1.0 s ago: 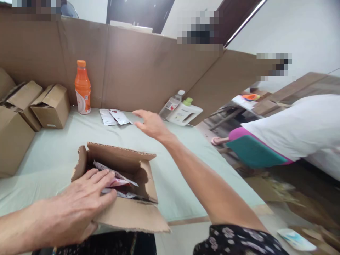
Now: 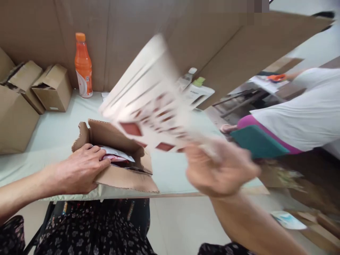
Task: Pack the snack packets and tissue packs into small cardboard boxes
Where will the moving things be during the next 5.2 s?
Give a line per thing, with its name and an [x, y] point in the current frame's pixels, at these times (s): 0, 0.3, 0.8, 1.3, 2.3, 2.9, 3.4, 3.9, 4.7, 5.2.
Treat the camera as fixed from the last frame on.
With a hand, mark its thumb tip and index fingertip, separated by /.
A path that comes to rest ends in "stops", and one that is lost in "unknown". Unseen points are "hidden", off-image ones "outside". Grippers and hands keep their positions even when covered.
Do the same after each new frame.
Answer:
taped cardboard box: [116, 157] [117, 159] [117, 155] [117, 162] [121, 148] [123, 146] [123, 154] [56, 136] [27, 129] [27, 129]
white Super Meal packet: [151, 103] [114, 149] [114, 147] [108, 139] [119, 145] hidden hidden hidden hidden hidden
left hand: [97, 177]/[113, 165] [97, 179]/[115, 164] [97, 179]/[111, 163] [96, 181]/[112, 162] [91, 167]/[102, 146] [93, 145]/[93, 125] [100, 160]/[108, 143] [50, 152]/[39, 140] [84, 168]/[81, 157] [83, 174]/[81, 160]
right hand: [172, 147]/[155, 132] [124, 150]/[116, 144] [130, 151]/[129, 154] [116, 135]/[113, 139] [138, 133]/[129, 132] [163, 139]/[154, 130] [145, 173]/[144, 150] [100, 138]/[97, 125] [104, 161]/[100, 153] [106, 180]/[106, 165]

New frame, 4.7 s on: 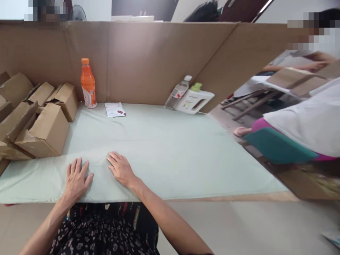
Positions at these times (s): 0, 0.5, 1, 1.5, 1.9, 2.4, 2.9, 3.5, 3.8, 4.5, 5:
taped cardboard box: [47, 131] [47, 131] [47, 131] [47, 131] [47, 131] [47, 131] [47, 131] [47, 131] [47, 131] [51, 133] [98, 150]
left hand: [90, 173]/[87, 163] [89, 178]/[86, 165] [87, 182]/[86, 170] [88, 182]/[86, 170] [87, 183]/[85, 171] [88, 183]/[86, 172] [88, 185]/[86, 173] [89, 188]/[88, 176] [87, 190]/[86, 180] [45, 135]/[44, 131] [69, 170]/[72, 171]
right hand: [109, 166]/[105, 158] [110, 185]/[111, 170] [112, 187]/[111, 174] [113, 187]/[112, 175] [113, 188]/[112, 175] [114, 188]/[112, 176] [116, 189]/[113, 178] [118, 192]/[115, 181] [118, 194]/[115, 182] [121, 191]/[115, 181] [142, 177]/[134, 170]

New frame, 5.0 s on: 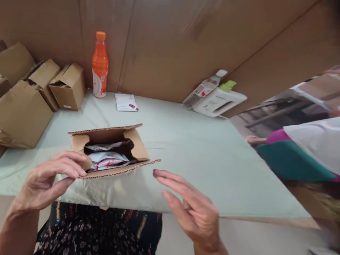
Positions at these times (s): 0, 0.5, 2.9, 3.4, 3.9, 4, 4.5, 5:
taped cardboard box: [110, 152] [111, 152] [104, 142] [257, 126] stops
small cardboard box: [68, 86] [68, 86] [68, 86] [68, 86] [68, 86] [68, 86] [69, 88] [99, 131]
left hand: [73, 176]/[77, 177] [89, 175]/[74, 135] unknown
right hand: [162, 191]/[153, 182] [110, 157]/[103, 151] [135, 166]/[141, 123] [248, 137]/[299, 139] unknown

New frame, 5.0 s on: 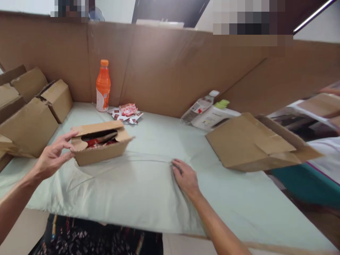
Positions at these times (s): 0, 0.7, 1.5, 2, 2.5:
small cardboard box: [101, 143] [106, 172] [106, 163] [108, 158] [110, 168]
orange and beige snack packet: [104, 138] [113, 165] [171, 94] [135, 124] [120, 123]
red snack packet: [109, 144] [109, 144] [109, 144] [109, 144] [111, 173]
left hand: [75, 150]/[74, 153] [88, 190]/[86, 144] [95, 182]/[91, 148] [95, 179]/[93, 148] [96, 187]/[93, 147]
right hand: [175, 166]/[171, 163] [129, 178]/[112, 166] [174, 121]/[178, 130] [148, 120]/[145, 122] [125, 187]/[113, 178]

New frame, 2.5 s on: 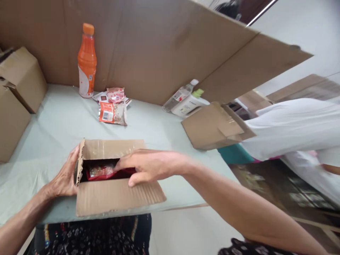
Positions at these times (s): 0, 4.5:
small cardboard box: [117, 177] [239, 162]
large cardboard box: [12, 124] [43, 150]
red snack packet: [106, 171] [99, 94]
left hand: [91, 189]/[82, 144] [32, 169]/[39, 166]
right hand: [126, 186]/[111, 177] [174, 176]/[172, 167]

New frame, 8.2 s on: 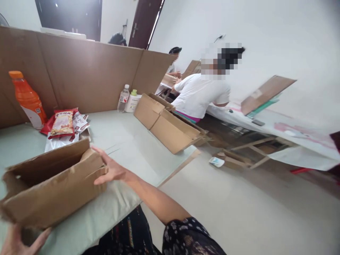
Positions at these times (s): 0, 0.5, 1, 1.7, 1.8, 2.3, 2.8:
large cardboard box: [56, 188] [145, 113] [135, 125] stops
small cardboard box: outside outside outside outside outside [59, 228] [62, 231]
right hand: [96, 187]/[91, 146] [142, 120]/[151, 116] unknown

